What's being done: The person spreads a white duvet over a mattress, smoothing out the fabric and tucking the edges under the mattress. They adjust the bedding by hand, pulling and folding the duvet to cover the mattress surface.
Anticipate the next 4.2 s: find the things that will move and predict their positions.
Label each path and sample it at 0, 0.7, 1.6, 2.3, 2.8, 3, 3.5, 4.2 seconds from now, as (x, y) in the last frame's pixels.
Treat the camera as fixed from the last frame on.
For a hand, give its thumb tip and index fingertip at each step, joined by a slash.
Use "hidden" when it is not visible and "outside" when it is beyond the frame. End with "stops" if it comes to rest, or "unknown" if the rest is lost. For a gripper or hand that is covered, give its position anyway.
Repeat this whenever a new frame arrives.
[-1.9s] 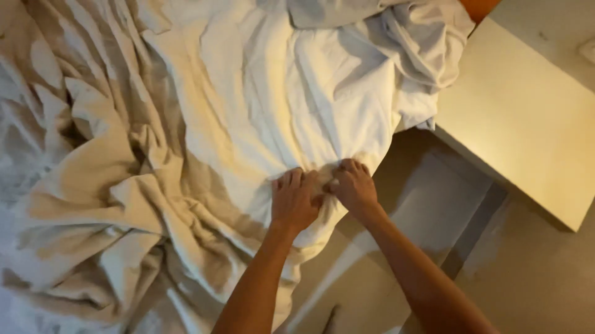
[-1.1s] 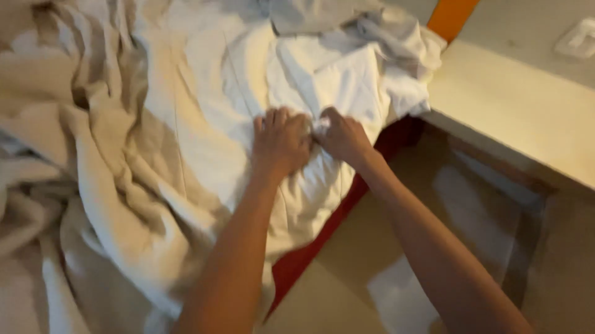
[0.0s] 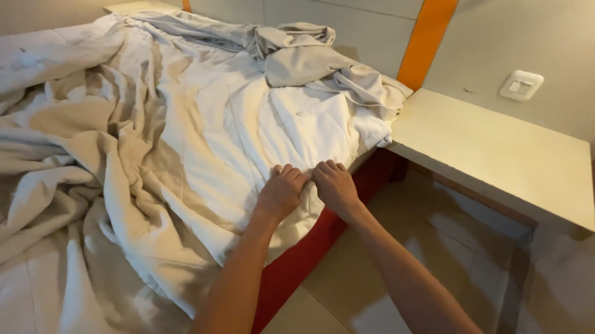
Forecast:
white quilted duvet: (167, 153) (179, 135) (194, 147) (191, 145) (185, 142) (186, 143) (194, 137) (192, 144)
left hand: (298, 186)/(303, 180) (295, 175)/(297, 172) (327, 171)/(322, 151) (330, 172)/(331, 166) (322, 167)/(334, 144) (322, 171)/(335, 151) (323, 170)/(335, 150) (334, 165)/(331, 142)
right hand: (316, 182)/(316, 178) (340, 160)/(342, 170) (346, 152)/(339, 146) (355, 155)/(357, 155) (343, 158)/(347, 147) (348, 163)/(353, 165) (361, 143)/(359, 143) (377, 129)/(380, 122)

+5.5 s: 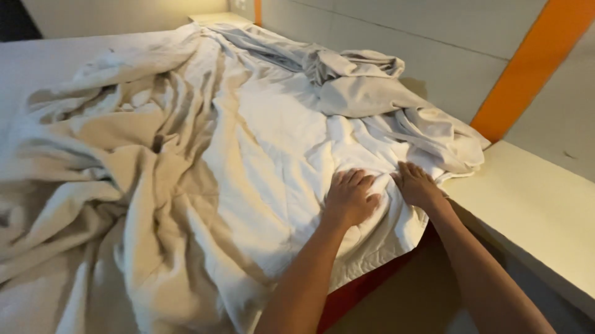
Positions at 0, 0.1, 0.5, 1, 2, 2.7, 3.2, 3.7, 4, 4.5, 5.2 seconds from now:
white quilted duvet: (209, 153) (205, 154) (193, 153) (172, 154) (169, 182) (161, 189) (163, 185) (170, 183) (168, 187) (174, 176) (160, 162)
left hand: (377, 198)/(371, 180) (359, 195)/(353, 178) (306, 190)/(300, 178) (277, 187)/(274, 172) (264, 246)/(259, 239) (270, 217)/(267, 199) (244, 281)/(251, 255) (259, 293)/(257, 286) (262, 298)/(264, 273) (268, 291)/(267, 282) (209, 226)/(214, 214)
right hand: (391, 177)/(398, 161) (389, 176)/(396, 169) (319, 198)/(319, 190) (324, 177)/(327, 176) (278, 242)/(273, 234) (271, 248)/(287, 231) (278, 273)/(286, 265) (329, 256)/(341, 255) (339, 250)/(362, 237) (341, 256)/(340, 258) (217, 252)/(240, 235)

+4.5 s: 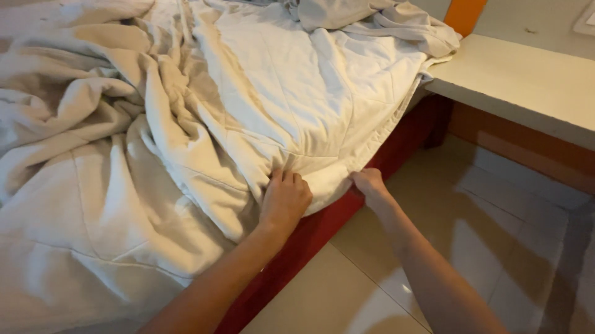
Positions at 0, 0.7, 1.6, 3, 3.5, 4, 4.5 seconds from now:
white quilted duvet: (191, 107) (205, 101) (213, 101) (196, 99) (183, 100) (212, 109) (212, 109)
left hand: (296, 194)/(294, 188) (239, 139)/(240, 130) (221, 233)/(223, 213) (131, 160)/(138, 163) (87, 148)/(97, 121) outside unknown
right hand: (351, 175)/(350, 177) (253, 154)/(269, 141) (259, 224)/(265, 198) (123, 169)/(144, 147) (145, 173)/(156, 157) outside unknown

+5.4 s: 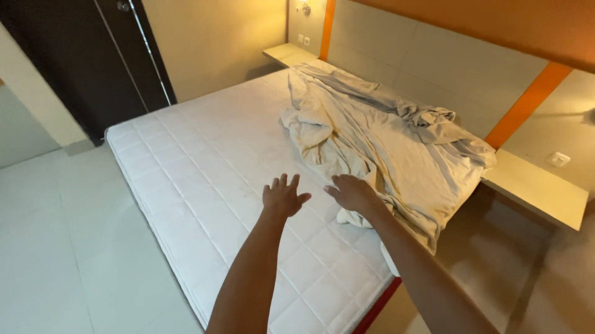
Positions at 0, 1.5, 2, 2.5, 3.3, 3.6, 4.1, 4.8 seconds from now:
left hand: (308, 193)/(294, 172) (228, 159)/(228, 142) (196, 134)/(201, 117) (176, 114)/(182, 98) (172, 81)/(179, 67) (168, 77)/(176, 64) (170, 67)/(179, 56) (176, 58)/(186, 50)
right hand: (326, 189)/(334, 179) (241, 155)/(259, 148) (210, 135)/(228, 129) (193, 119)/(212, 115) (185, 85)/(199, 84) (178, 82)/(190, 81) (182, 69)/(190, 68) (183, 58)/(190, 58)

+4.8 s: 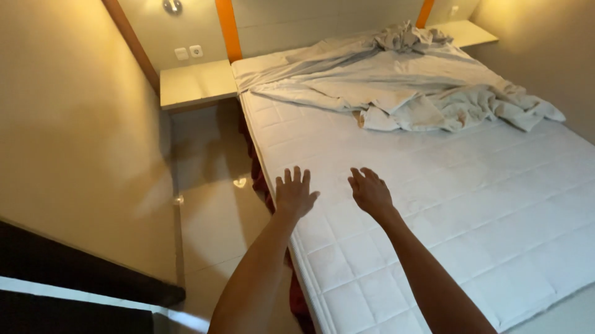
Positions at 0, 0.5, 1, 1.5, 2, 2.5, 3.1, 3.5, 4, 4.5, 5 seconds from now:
white quilted duvet: (418, 93) (418, 93) (418, 93) (418, 93) (418, 93) (418, 93) (324, 74) (319, 74) (317, 71) (327, 74) (330, 72)
left hand: (318, 196)/(305, 172) (276, 181)/(267, 159) (265, 138)/(258, 120) (253, 112)/(249, 99) (253, 105)/(252, 93) (269, 104)/(271, 97) (273, 99)/(273, 99) (262, 97)/(263, 96) (263, 94)/(263, 89) (265, 94)/(268, 92) (269, 85)/(268, 86)
right hand: (351, 180)/(354, 169) (310, 173)/(315, 164) (294, 131)/(301, 125) (279, 112)/(285, 110) (273, 104)/(279, 100) (283, 107)/(287, 99) (296, 102)/(296, 103) (284, 102)/(284, 104) (276, 96)/(280, 98) (299, 102)/(310, 85) (296, 105)/(297, 102)

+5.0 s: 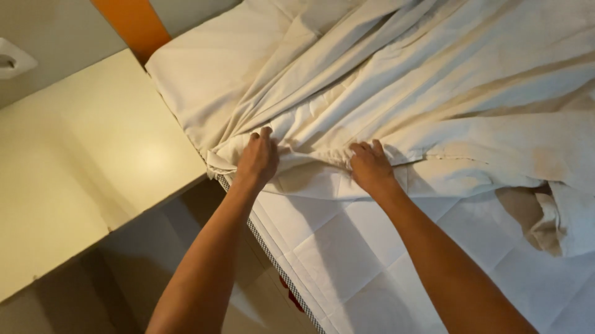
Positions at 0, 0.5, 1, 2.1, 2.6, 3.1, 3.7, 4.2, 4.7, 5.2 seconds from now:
white quilted duvet: (474, 111) (452, 110) (446, 118) (480, 134) (481, 150) (506, 155) (545, 158) (531, 158) (549, 142) (540, 157)
left hand: (278, 140)/(270, 134) (278, 143)/(267, 116) (254, 130)/(251, 123) (351, 187)/(342, 163) (307, 191)/(303, 183) (433, 220)/(416, 184) (415, 195)/(420, 173) (500, 229)/(497, 183) (453, 142)/(455, 133) (454, 186)/(469, 174)
right hand: (353, 174)/(355, 166) (312, 163)/(318, 123) (293, 161)/(298, 137) (402, 174)/(407, 166) (337, 212)/(338, 210) (472, 198)/(468, 182) (482, 199)/(485, 180) (510, 202)/(517, 184) (512, 151)/(499, 161) (517, 217)/(519, 188)

